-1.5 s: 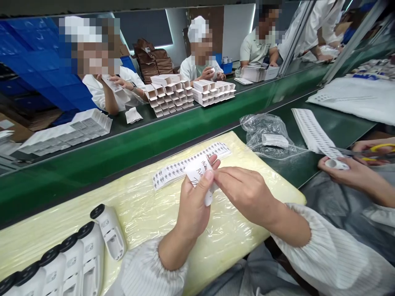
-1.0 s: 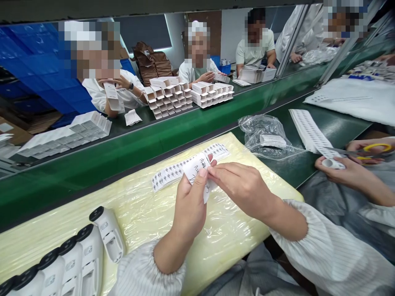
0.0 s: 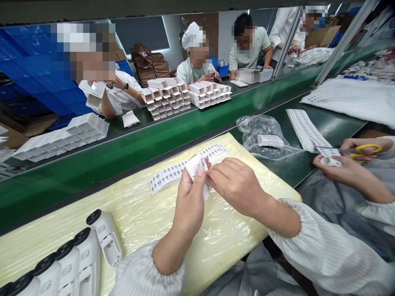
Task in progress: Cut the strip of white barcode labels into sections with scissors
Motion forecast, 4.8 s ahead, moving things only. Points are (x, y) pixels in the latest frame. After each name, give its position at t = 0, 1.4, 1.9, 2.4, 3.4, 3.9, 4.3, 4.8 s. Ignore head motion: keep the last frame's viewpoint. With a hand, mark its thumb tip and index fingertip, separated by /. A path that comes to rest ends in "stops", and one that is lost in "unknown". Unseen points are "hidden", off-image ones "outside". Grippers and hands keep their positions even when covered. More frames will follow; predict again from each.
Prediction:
roll of white barcode labels with handwriting: (197, 171) (204, 171) (204, 174) (208, 175) (214, 172) (213, 175) (213, 174) (213, 179)
right hand: (209, 172)/(212, 181) (216, 168)/(217, 172) (213, 176)/(215, 178) (220, 178)/(221, 181) (220, 183)/(221, 171) (223, 177)/(218, 178) (223, 173)/(221, 179) (227, 176)/(225, 172)

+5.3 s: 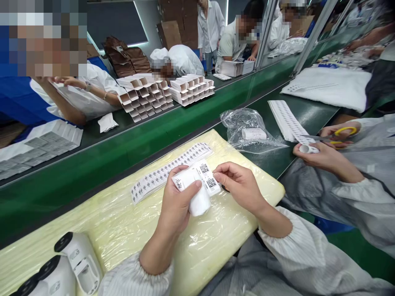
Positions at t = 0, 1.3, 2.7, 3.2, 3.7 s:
roll of white barcode labels with handwriting: (195, 187) (211, 172) (275, 169) hidden hidden
clear plastic bag of label rolls: (248, 131) (248, 131) (248, 131) (232, 112) (240, 125)
left hand: (204, 180)/(185, 168) (216, 164)/(203, 156) (254, 156)/(253, 145) (235, 116)/(238, 119) (249, 126)/(242, 136)
right hand: (213, 175)/(213, 175) (230, 157)/(229, 160) (287, 158)/(281, 153) unknown

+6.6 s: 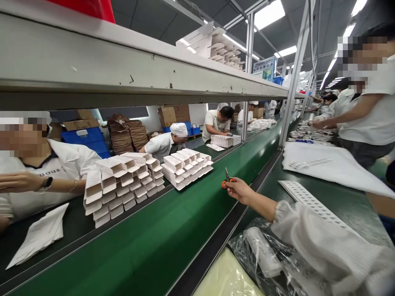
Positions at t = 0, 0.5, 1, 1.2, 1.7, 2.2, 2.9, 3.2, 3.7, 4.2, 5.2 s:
orange-handled scissors: (228, 181) (220, 160) stops
right hand: (224, 175)/(222, 178) (232, 149)/(231, 152) (234, 283)/(219, 254) outside outside unknown

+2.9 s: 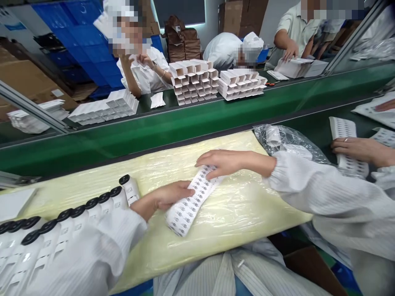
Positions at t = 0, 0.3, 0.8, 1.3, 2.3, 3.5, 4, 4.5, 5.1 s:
stack of barcode label strips: (194, 197) (200, 171) (211, 147) (205, 146) (198, 151) (201, 149) stops
left hand: (201, 194)/(202, 191) (194, 176)/(194, 173) (198, 155)/(195, 146) (193, 158)/(192, 144) (184, 163)/(184, 147) (188, 204)/(193, 199) (230, 187)/(228, 192) (230, 182)/(228, 189) (230, 183)/(228, 188)
right hand: (208, 179)/(197, 171) (218, 176)/(213, 170) (230, 148)/(223, 142) (227, 151)/(217, 140) (219, 156)/(209, 144) (242, 190)/(240, 194) (245, 186)/(246, 190) (245, 182)/(248, 182) (237, 181)/(236, 185)

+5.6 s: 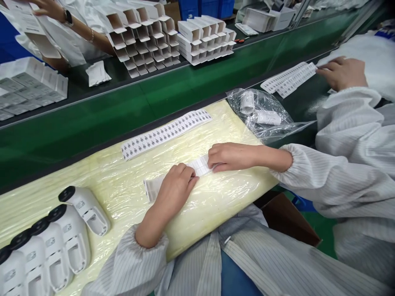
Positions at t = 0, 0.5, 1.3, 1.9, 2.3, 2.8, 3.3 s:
single barcode label strip: (191, 169) (195, 166) (174, 177) (175, 177) (172, 183) (170, 184) (169, 184)
left hand: (197, 176)/(195, 179) (196, 167)/(192, 176) unknown
right hand: (214, 171)/(214, 171) (197, 169)/(201, 167) (188, 177)/(191, 177) (183, 178)/(187, 181) (181, 183)/(186, 184) (173, 186)/(179, 187) (173, 186)/(179, 187)

